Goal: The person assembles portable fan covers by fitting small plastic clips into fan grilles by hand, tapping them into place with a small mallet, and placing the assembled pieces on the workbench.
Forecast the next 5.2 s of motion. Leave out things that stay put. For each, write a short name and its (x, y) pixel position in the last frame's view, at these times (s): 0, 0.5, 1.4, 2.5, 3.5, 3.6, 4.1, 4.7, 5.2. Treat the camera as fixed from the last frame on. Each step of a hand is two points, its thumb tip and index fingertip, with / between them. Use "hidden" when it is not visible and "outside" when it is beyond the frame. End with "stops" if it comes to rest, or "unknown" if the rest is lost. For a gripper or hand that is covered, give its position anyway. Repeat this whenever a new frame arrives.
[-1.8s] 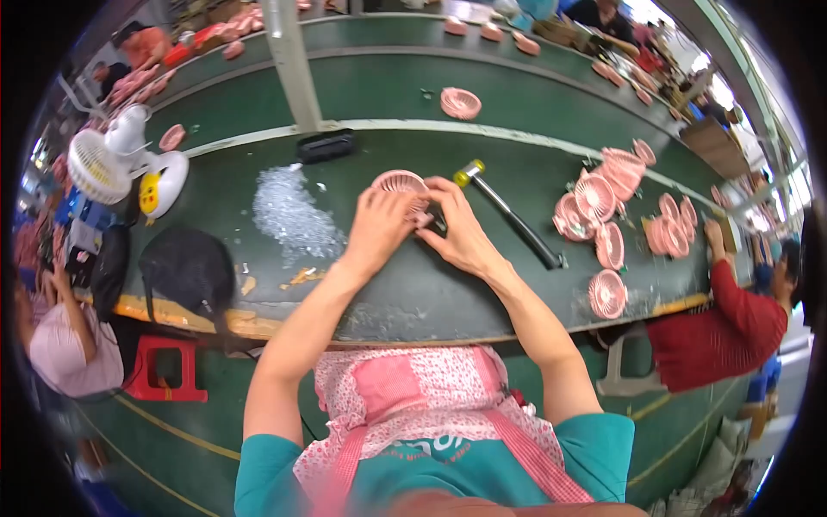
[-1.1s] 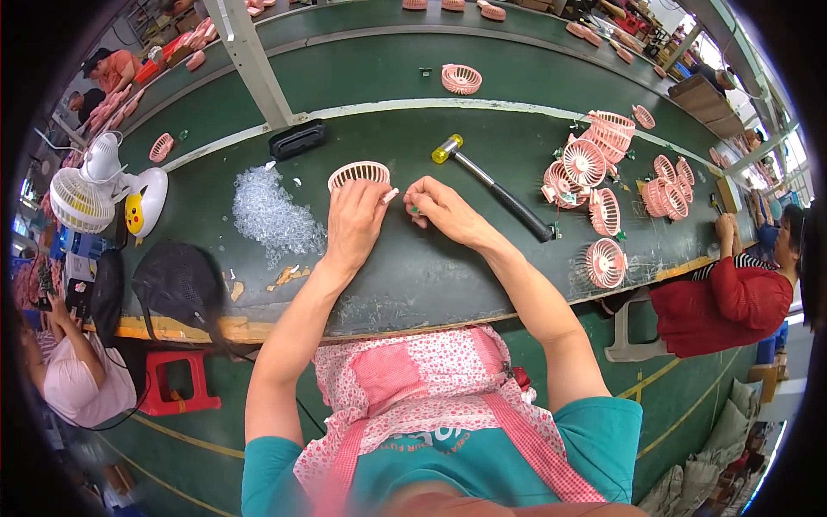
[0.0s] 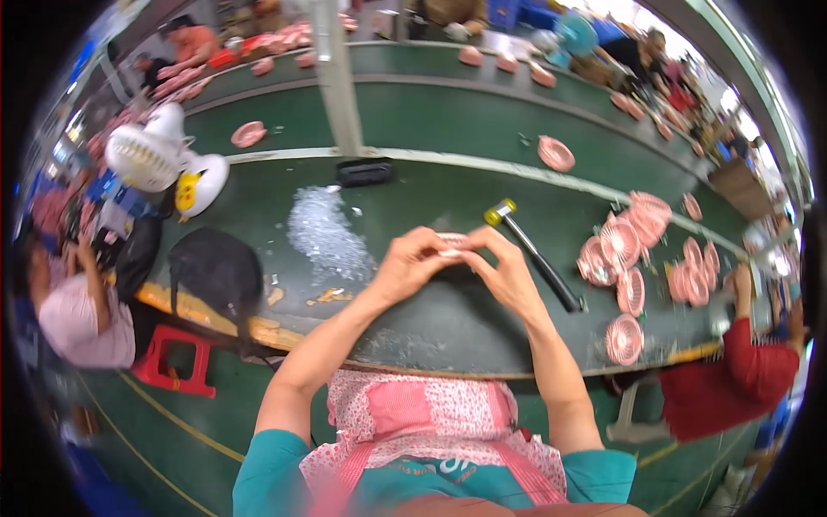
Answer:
pink round fan grille: (448, 246) (462, 255) (457, 267) (431, 259) (430, 258) (433, 258) (441, 270) (447, 272) (453, 271)
left hand: (452, 256)/(449, 250) (464, 256)/(454, 227) (459, 279)/(452, 262) (423, 229)/(421, 223) (434, 243)/(433, 233) (438, 240)/(438, 232) (428, 229)/(434, 220) (434, 238)/(445, 228) (441, 247)/(443, 237)
right hand: (465, 256)/(465, 244) (486, 230)/(487, 227) (519, 252)/(520, 228) (455, 236)/(452, 229) (453, 243)/(454, 237) (458, 239)/(459, 234) (459, 241)/(458, 232) (463, 242)/(465, 234) (457, 249)/(460, 237)

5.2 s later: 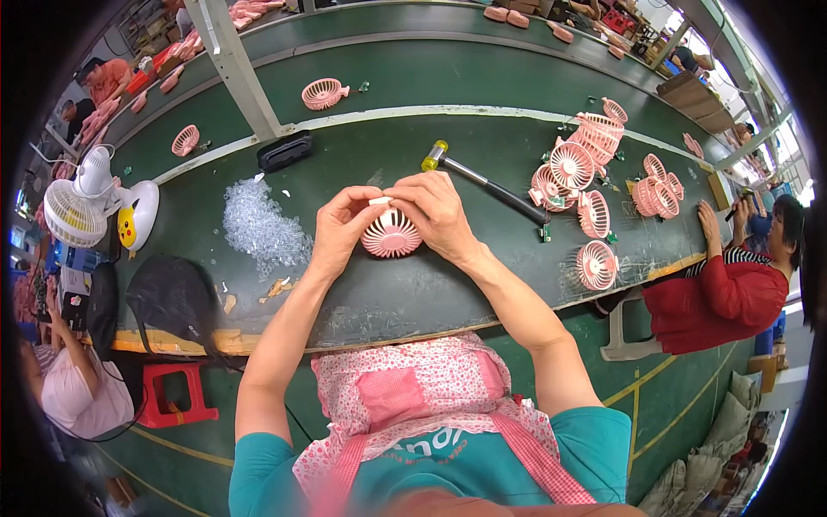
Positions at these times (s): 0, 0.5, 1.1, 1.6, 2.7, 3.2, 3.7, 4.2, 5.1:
pink round fan grille: (390, 230) (389, 209) (388, 209) (488, 94) (596, 114) stops
pink round fan grille: (323, 93) (323, 93) (323, 93) (323, 93) (351, 187) (352, 189) (356, 185) (367, 185) (399, 216)
left hand: (378, 207)/(378, 196) (373, 208)/(372, 196) (384, 207)/(379, 187) (392, 198)/(379, 176) (379, 211)/(380, 187) (382, 209)/(384, 200) (375, 203)/(374, 195) (378, 202)/(373, 195) (395, 215)/(389, 200)
right hand: (394, 205)/(394, 192) (401, 201)/(403, 194) (402, 203)/(407, 194) (476, 95)/(480, 84) (400, 213)/(396, 180) (391, 220)/(398, 207) (390, 214)/(394, 210) (395, 206)/(399, 203) (420, 191)/(425, 185)

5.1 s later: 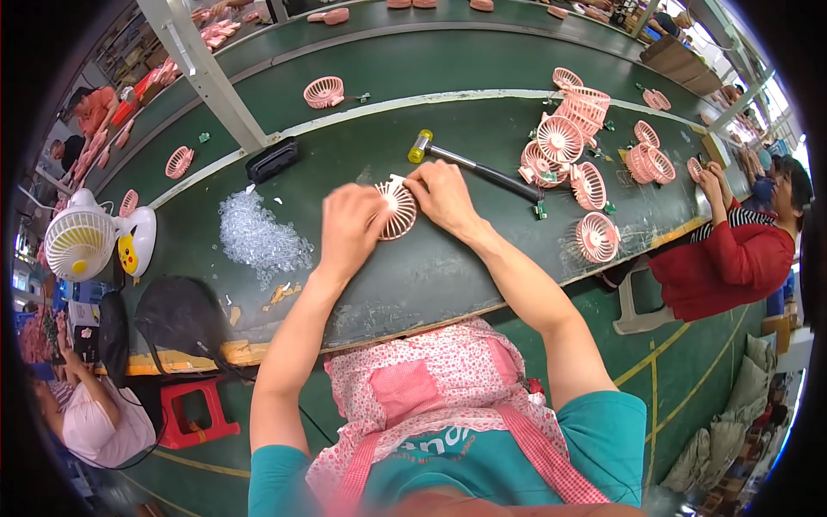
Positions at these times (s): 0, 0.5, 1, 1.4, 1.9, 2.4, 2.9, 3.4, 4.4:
yellow-headed mallet with black handle: (476, 168) (469, 163) (467, 182) (476, 186) stops
pink round fan grille: (389, 211) (389, 214) (388, 221) (386, 222) (380, 228) (373, 235) (381, 236) (369, 217) (368, 204)
left hand: (385, 210)/(377, 196) (393, 226)/(387, 212) (370, 204)/(364, 197) (271, 210)/(270, 205) (320, 186)/(322, 183) (350, 193)/(359, 185) (363, 202)/(366, 194) (362, 202)/(362, 192) (371, 203)/(367, 192)
right hand: (408, 184)/(413, 177) (459, 160)/(456, 145) (452, 173)/(450, 156) (412, 183)/(409, 176) (397, 194)/(397, 187) (384, 197)/(382, 189) (386, 196)/(383, 190) (387, 201)/(386, 192) (391, 199)/(392, 192)

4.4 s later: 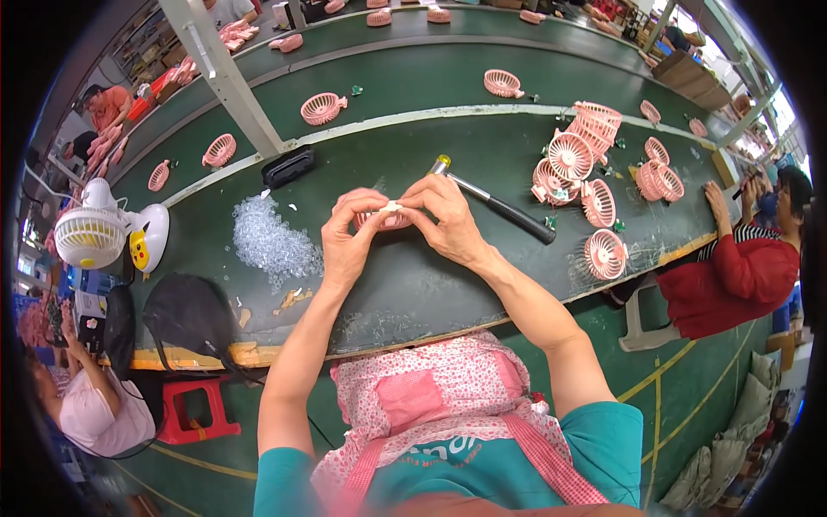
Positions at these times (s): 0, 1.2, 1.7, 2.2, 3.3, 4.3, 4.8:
yellow-headed mallet with black handle: (492, 200) (492, 200) (492, 200) (492, 200) (492, 200) (492, 200) (457, 213)
pink round fan grille: (384, 215) (571, 95) stops
pink round fan grille: (322, 109) (356, 181) (356, 203) (361, 202) (367, 199) (397, 231) (388, 231)
left hand: (385, 214)/(381, 202) (370, 211)/(349, 169) (384, 222)/(386, 208) (384, 218)/(383, 210) (382, 221)/(378, 217) (406, 237)/(400, 219) (414, 241)/(406, 223)
right hand: (404, 211)/(406, 204) (362, 202)/(363, 197) (404, 215)/(400, 205) (400, 208)/(396, 215) (398, 219)/(395, 213) (446, 203)/(444, 181) (446, 206)/(442, 185)

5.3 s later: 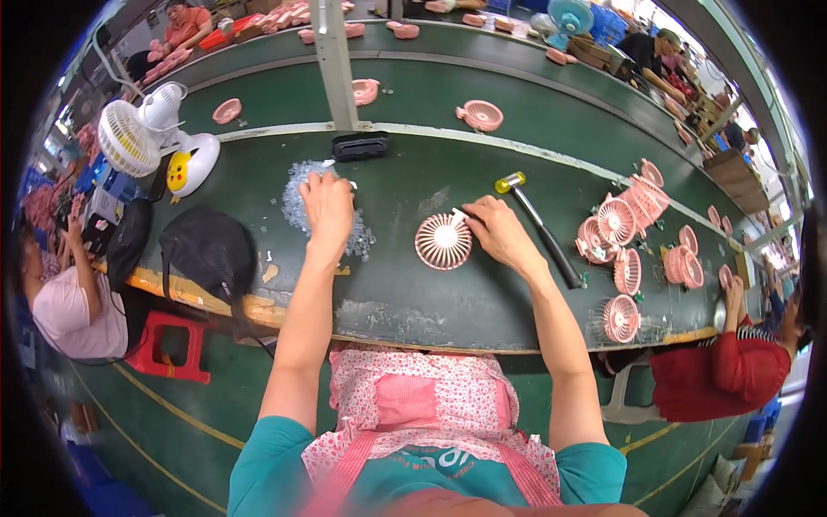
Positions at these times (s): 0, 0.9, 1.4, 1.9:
left hand: (349, 195)/(347, 190) (418, 200)/(423, 192) (434, 215)/(439, 204) (441, 216)/(443, 208)
right hand: (472, 219)/(469, 208) (447, 219)/(449, 208) (460, 215)/(461, 208) (457, 220)/(459, 210)

